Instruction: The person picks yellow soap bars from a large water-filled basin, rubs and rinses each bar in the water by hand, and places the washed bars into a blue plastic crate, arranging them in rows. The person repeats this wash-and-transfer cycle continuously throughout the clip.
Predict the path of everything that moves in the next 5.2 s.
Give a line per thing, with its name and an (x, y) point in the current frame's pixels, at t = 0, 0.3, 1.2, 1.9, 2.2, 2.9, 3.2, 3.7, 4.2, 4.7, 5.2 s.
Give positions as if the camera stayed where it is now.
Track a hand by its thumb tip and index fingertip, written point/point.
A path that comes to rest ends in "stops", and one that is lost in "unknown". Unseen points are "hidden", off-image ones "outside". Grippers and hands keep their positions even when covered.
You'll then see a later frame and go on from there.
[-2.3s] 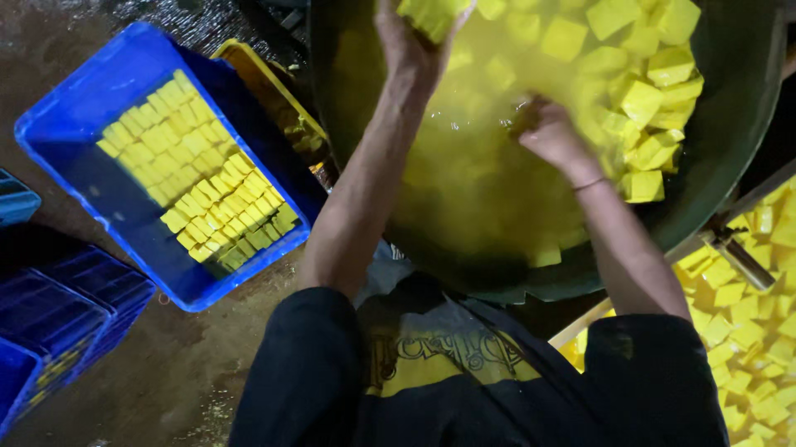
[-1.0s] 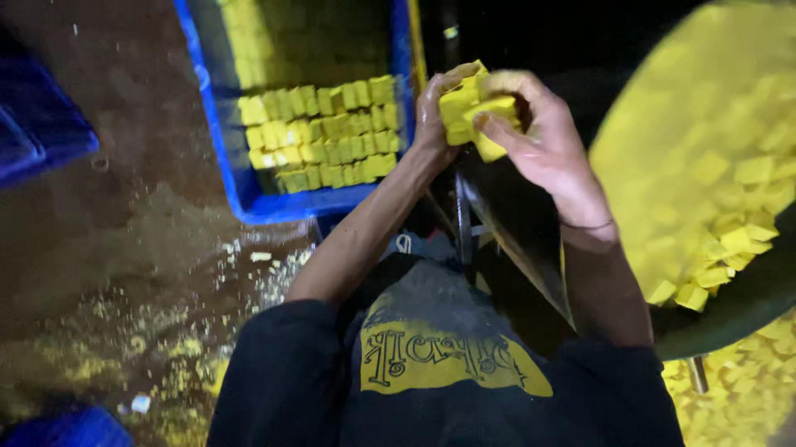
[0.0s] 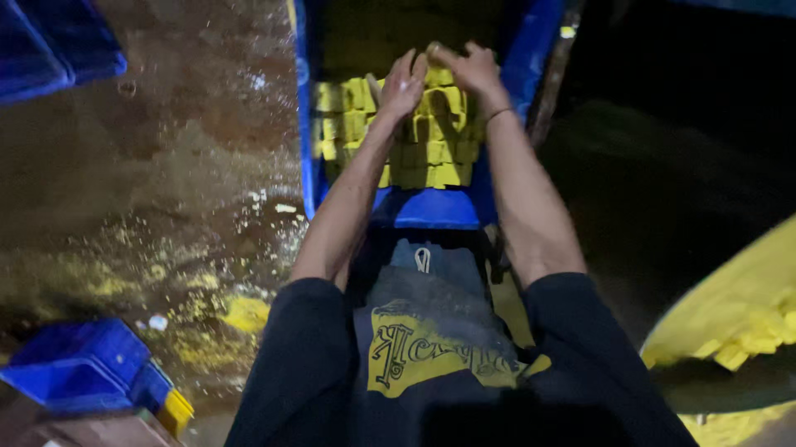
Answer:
bunch of yellow soap bars: hidden hidden hidden (685, 204) (716, 190) (729, 197) (774, 160) (773, 148) (698, 134) (598, 160) (450, 103)
left hand: (430, 49)/(416, 34) (434, 47)/(413, 21) (578, 235)/(572, 233) (720, 185)/(702, 186) (744, 167)/(741, 167) (738, 167)/(756, 183) (792, 126)/outside (783, 112)/outside (691, 108)/(731, 88) (571, 107)/(595, 90) (407, 52)/(457, 59)
right hand: (424, 44)/(466, 35) (502, 149)/(497, 92) (645, 263)/(662, 246) (757, 165)/(775, 156) (769, 243)/(780, 225) (750, 225)/(780, 210) (655, 226)/(675, 211) (680, 142)/(699, 136) (715, 221)/(719, 194) (615, 187)/(628, 150) (446, 98)/(438, 86)

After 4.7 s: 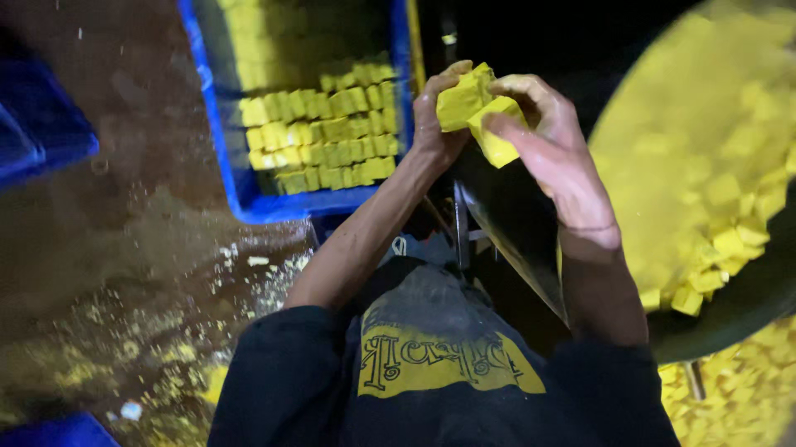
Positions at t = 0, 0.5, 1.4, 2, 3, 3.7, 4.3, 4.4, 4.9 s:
bunch of yellow soap bars: (479, 112) (357, 102) hidden hidden hidden hidden hidden hidden hidden
bunch of yellow soap bars: hidden hidden hidden hidden (617, 181) (648, 172) (633, 81) (629, 73) (537, 64)
left hand: (451, 78)/(470, 64) (313, 68)/(359, 69) (302, 121)/(277, 101) (551, 250)/(568, 248) (610, 190)/(632, 173) (648, 139)/(660, 145) (617, 51)/(638, 46) (610, 37)/(635, 30) (506, 37)/(548, 20)
right hand: (479, 114)/(484, 84) (345, 91)/(342, 87) (338, 117)/(338, 90) (590, 264)/(612, 245) unknown

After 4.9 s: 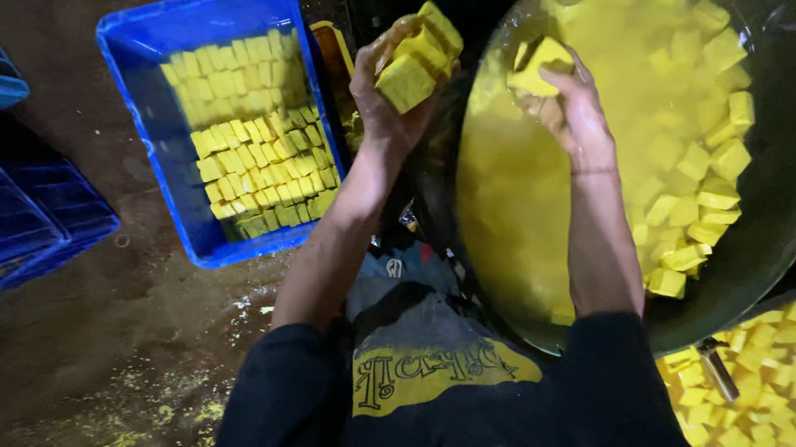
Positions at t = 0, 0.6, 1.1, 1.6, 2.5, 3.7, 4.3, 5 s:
bunch of yellow soap bars: (417, 62) (349, 133) (270, 70) hidden hidden hidden hidden hidden
bunch of yellow soap bars: hidden hidden hidden hidden hidden (557, 120) (595, 136) (545, 84)
left hand: (373, 43)/(414, 20) (343, 104)/(369, 94) (300, 105)/(305, 95) (299, 147)/(285, 119) (506, 169)/(524, 159) (565, 129)/(566, 97) (579, 103)/(600, 106) (519, 53)/(554, 43)
right hand: (534, 63)/(540, 30) (331, 152)/(339, 81) (260, 67)/(272, 69) (266, 94)/(301, 95) (554, 197)/(577, 183) (584, 137)/(591, 120) (600, 125)/(618, 107) (634, 59)/(657, 29)

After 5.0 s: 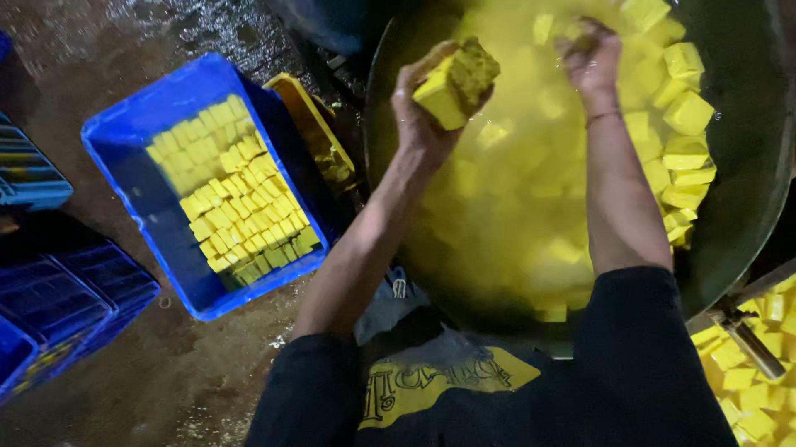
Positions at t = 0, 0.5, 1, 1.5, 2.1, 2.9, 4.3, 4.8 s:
bunch of yellow soap bars: (455, 84) (302, 118) (269, 201) (192, 172) hidden hidden hidden hidden
bunch of yellow soap bars: hidden hidden hidden hidden hidden hidden (550, 141) (534, 147)
left hand: (418, 64)/(452, 45) (263, 110)/(288, 83) (246, 165)/(277, 156) (263, 205)/(241, 191) (251, 200)/(224, 192) (505, 240)/(505, 221) (543, 111)/(557, 112) (517, 114)/(542, 112)
right hand: (558, 34)/outside (372, 138)/(361, 87) (238, 217)/(236, 176) (179, 177)/(197, 165) (237, 200)/(243, 180) (561, 270)/(559, 256) (578, 151)/(585, 130) (558, 145)/(566, 126)

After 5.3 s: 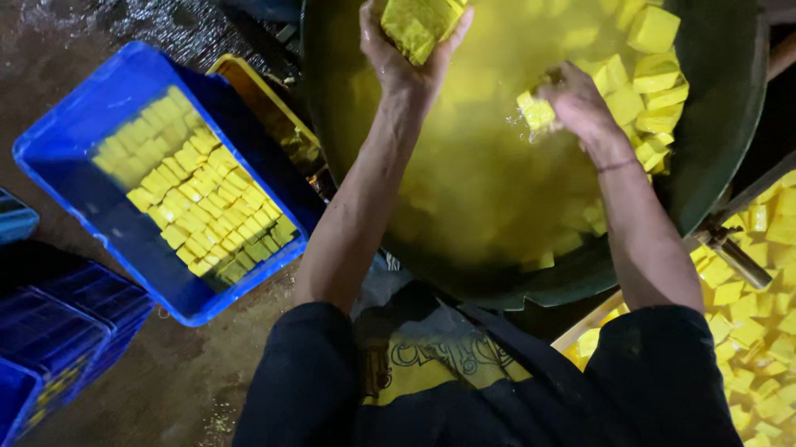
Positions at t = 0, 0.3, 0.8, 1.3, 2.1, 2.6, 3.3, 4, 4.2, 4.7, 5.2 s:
bunch of yellow soap bars: (420, 22) (401, 33) (263, 70) (254, 134) hidden hidden hidden hidden hidden hidden hidden
bunch of yellow soap bars: hidden hidden hidden hidden hidden hidden hidden (536, 84) (535, 85) (499, 49) (494, 68)
left hand: (382, 8)/outside (362, 12)/outside (211, 69)/(239, 35) (246, 118)/(268, 94) (138, 148)/(165, 138) (203, 132)/(205, 132) (460, 163)/(471, 144) (534, 101)/(545, 67) (527, 95)/(555, 56) (505, 39)/(510, 7) (476, 28)/(497, 23)
right hand: (525, 94)/(535, 77) (462, 87)/(464, 82) (411, 77)/(401, 53) (205, 146)/(198, 117) (172, 130)/(188, 113) (161, 133)/(172, 109) (564, 163)/(578, 129) (559, 23)/(582, 13) (553, 7)/outside (557, 58)/(558, 29) (508, 39)/(513, 26)

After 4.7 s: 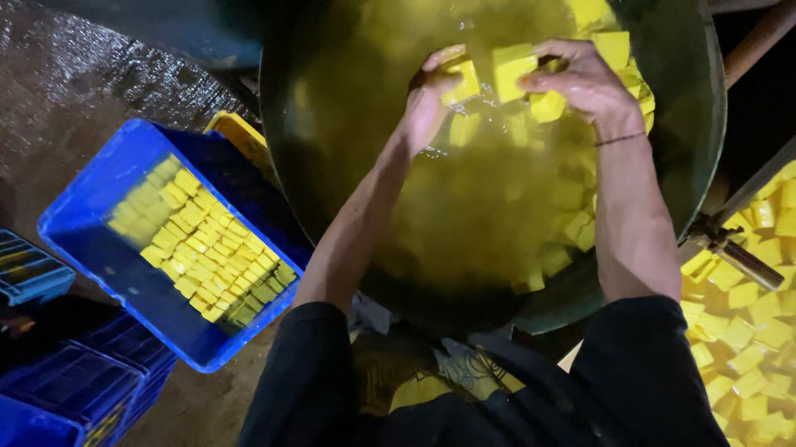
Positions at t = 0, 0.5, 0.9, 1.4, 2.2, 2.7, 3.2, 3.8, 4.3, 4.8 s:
bunch of yellow soap bars: (460, 79) (458, 98) (367, 66) (254, 126) (260, 194) (185, 246) hidden hidden hidden hidden
left hand: (462, 71)/(465, 39) (436, 63)/(455, 56) (322, 51)/(342, 35) (210, 126)/(222, 100) (240, 171)/(249, 145) (159, 218)/(185, 202) (191, 255)/(173, 249) (185, 214)/(139, 211) (428, 202)/(441, 185) (451, 168)/(450, 164)
right hand: (515, 82)/(514, 54) (464, 71)/(468, 58) (448, 120)/(454, 107) (344, 112)/(352, 97) (230, 225)/(218, 201) (147, 260)/(146, 232) (142, 247)/(144, 220) (170, 282)/(170, 249) (494, 212)/(510, 193) (492, 176)/(494, 143)

